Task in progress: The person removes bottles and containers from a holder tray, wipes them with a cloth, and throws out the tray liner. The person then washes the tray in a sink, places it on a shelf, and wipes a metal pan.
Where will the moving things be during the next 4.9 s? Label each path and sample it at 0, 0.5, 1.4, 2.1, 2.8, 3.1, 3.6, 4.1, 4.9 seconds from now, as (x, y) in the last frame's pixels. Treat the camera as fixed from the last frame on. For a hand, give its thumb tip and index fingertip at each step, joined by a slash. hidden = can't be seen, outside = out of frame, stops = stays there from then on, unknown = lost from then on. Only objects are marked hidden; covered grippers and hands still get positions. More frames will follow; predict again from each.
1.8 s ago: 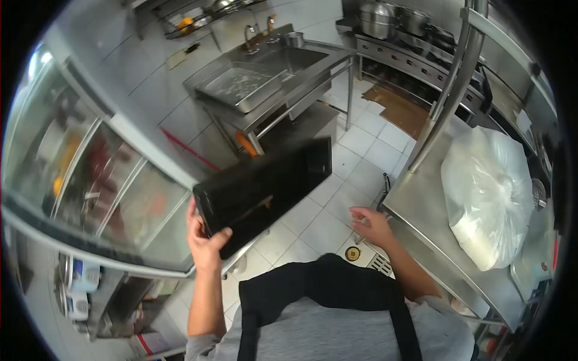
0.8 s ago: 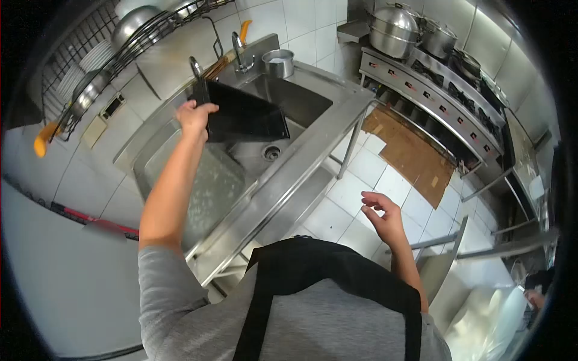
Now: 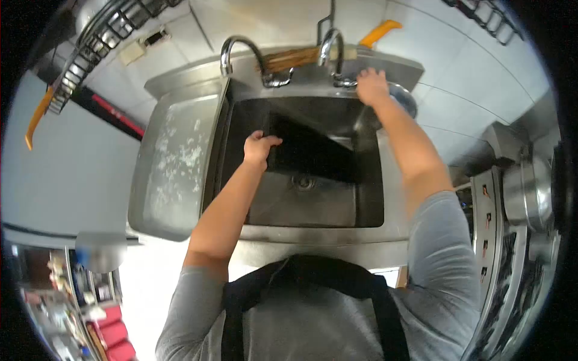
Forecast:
long black plastic tray: (309, 152) (304, 154) (314, 138) (332, 122) (280, 168) (270, 189) (263, 185) (266, 183) (265, 177)
blue sponge with green scouring side: (391, 107) (391, 107) (391, 107) (391, 107) (386, 101) (329, 150) hidden hidden hidden
left hand: (280, 140)/(274, 135) (274, 142)/(269, 135) (284, 144)/(277, 141) (309, 107)/(289, 103) (276, 186)/(263, 176) (247, 200)/(236, 199) (247, 202)/(236, 205) (250, 203)/(241, 204) (233, 192)/(235, 194)
right hand: (362, 84)/(362, 82) (292, 137)/(287, 141) (290, 157)/(284, 159) (310, 148)/(311, 140) (392, 103)/(391, 92) (342, 159)/(326, 142) (290, 191)/(290, 191) (310, 185)/(308, 182) (245, 216)/(241, 211)

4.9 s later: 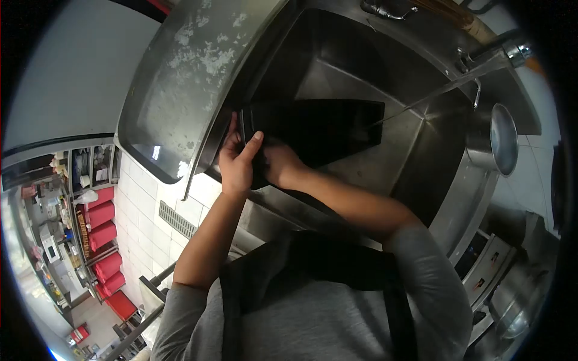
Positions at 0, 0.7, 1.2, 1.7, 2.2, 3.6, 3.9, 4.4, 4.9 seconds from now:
long black plastic tray: (312, 132) (309, 128) (310, 118) (321, 115) (351, 116) (350, 160) (354, 152) (396, 196) (414, 178)
blue sponge with green scouring side: hidden (324, 107) (336, 96) (282, 116) (310, 107) hidden (304, 148) (423, 162) (498, 142)
left hand: (258, 136)/(259, 137) (266, 142)/(257, 124) (279, 153)/(260, 130) (277, 148)/(255, 129) (294, 142)/(281, 125) (280, 131)/(283, 130) (278, 135)/(278, 118) (351, 192)/(379, 108) (415, 126)/(404, 108)
right hand: (263, 164)/(260, 154) (322, 112)/(320, 102) (337, 100)/(339, 98) (276, 133)/(279, 117) (308, 101)/(310, 95) (280, 146)/(276, 146) (297, 125)/(287, 124) (412, 220)/(384, 154) (499, 137)/(497, 123)

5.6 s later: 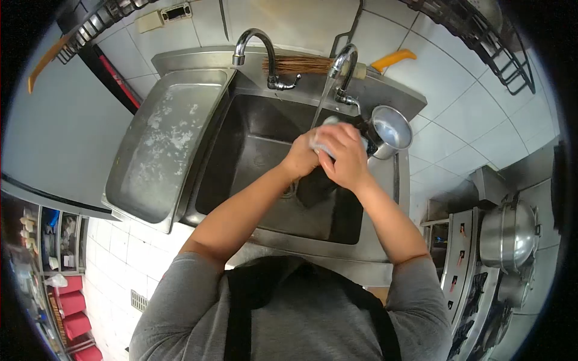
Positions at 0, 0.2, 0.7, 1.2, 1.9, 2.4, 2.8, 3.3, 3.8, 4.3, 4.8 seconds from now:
long black plastic tray: (330, 176) (324, 172) (304, 167) (296, 180) (269, 150) (280, 178) (277, 173) (271, 166) (269, 170) (294, 135) (324, 139)
blue sponge with green scouring side: (325, 137) (324, 137) (323, 136) (296, 123) (300, 148) (302, 158) (314, 163) (312, 175) (309, 184) (307, 198) (349, 165)
left hand: (337, 157)/(333, 132) (329, 156)/(326, 136) (316, 155)/(304, 134) (277, 121)/(280, 123) (241, 146)/(234, 143) (237, 175)/(230, 171) (228, 157)/(214, 157) (254, 173)/(243, 156) (240, 180)/(225, 170) (293, 130)/(280, 115) (338, 106)/(316, 100)
right hand: (320, 152)/(321, 142) (325, 125)/(331, 123) (327, 142)/(326, 133) (304, 133)/(310, 122) (299, 156)/(301, 153) (301, 153)/(306, 154) (310, 163)/(314, 156) (283, 159)/(286, 161) (310, 167)/(307, 170) (312, 177)/(305, 180) (377, 112)/(380, 103)

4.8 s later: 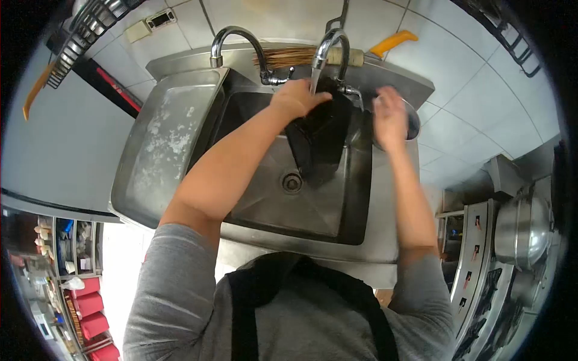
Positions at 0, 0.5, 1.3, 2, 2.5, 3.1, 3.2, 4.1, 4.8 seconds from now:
long black plastic tray: (319, 135) (321, 157) (285, 153) (325, 152) (293, 152) (306, 141) (305, 140) (232, 145) (315, 131)
blue sponge with green scouring side: (353, 158) (395, 121) stops
left hand: (331, 98)/(309, 94) (299, 89)/(301, 98) (253, 105)/(236, 112) (347, 131)/(343, 106) (258, 135)/(239, 130) (289, 106)/(283, 103) (300, 108)/(289, 102) (147, 152)/(141, 119) (221, 140)/(215, 134)
right hand: (377, 101)/(379, 91) (297, 133)/(297, 128) (307, 145)/(313, 141) (358, 101)/(337, 106) (276, 143)/(275, 148) (302, 92)/(296, 95) (307, 91)/(304, 92) (331, 108)/(335, 115) (421, 120)/(424, 128)

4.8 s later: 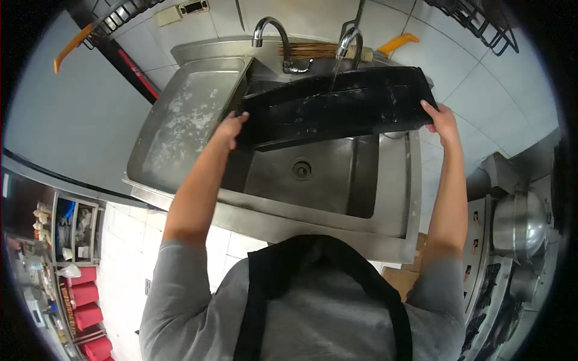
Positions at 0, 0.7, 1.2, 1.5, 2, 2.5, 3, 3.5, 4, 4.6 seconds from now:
long black plastic tray: (334, 108) (333, 106) (307, 101) (250, 88) (333, 108) (337, 122) (307, 129) (252, 125) (242, 165) (100, 236)
left hand: (249, 112)/(241, 110) (256, 62)/(257, 56) (223, 61)/(220, 56) (167, 59)/(168, 46) (238, 131)/(246, 133) (303, 108)/(317, 113) (287, 97)/(282, 100) (204, 99)/(216, 97) (127, 217)/(142, 204) (116, 276)/(116, 267)
right hand: (421, 102)/(424, 111) (394, 157)/(403, 150) (379, 142)/(384, 140) (333, 126)/(342, 127) (418, 69)/(417, 75) (344, 94)/(350, 76) (370, 98)/(362, 99) (353, 95)/(345, 95) (345, 132)/(330, 132) (86, 163)/(85, 166)

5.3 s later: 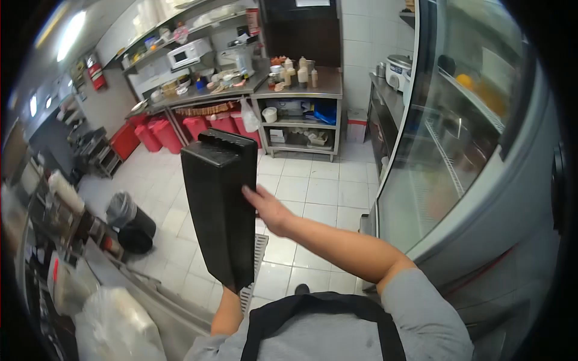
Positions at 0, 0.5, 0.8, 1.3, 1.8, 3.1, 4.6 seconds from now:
long black plastic tray: (221, 206) (314, 120) (337, 122) (354, 121) (374, 115) (382, 108) (339, 66)
left hand: (233, 255)/(242, 248) (267, 147)/(272, 147) (303, 121)/(302, 129) (336, 113)/(333, 117) (359, 102)/(355, 108) (328, 131)/(326, 138) (311, 82)/(305, 78)
right hand: (242, 188)/(240, 191) (333, 131)/(326, 135) (357, 128)/(349, 133) (367, 116)/(364, 120) (383, 106)/(382, 110) (371, 103)/(375, 99) (312, 72)/(315, 69)

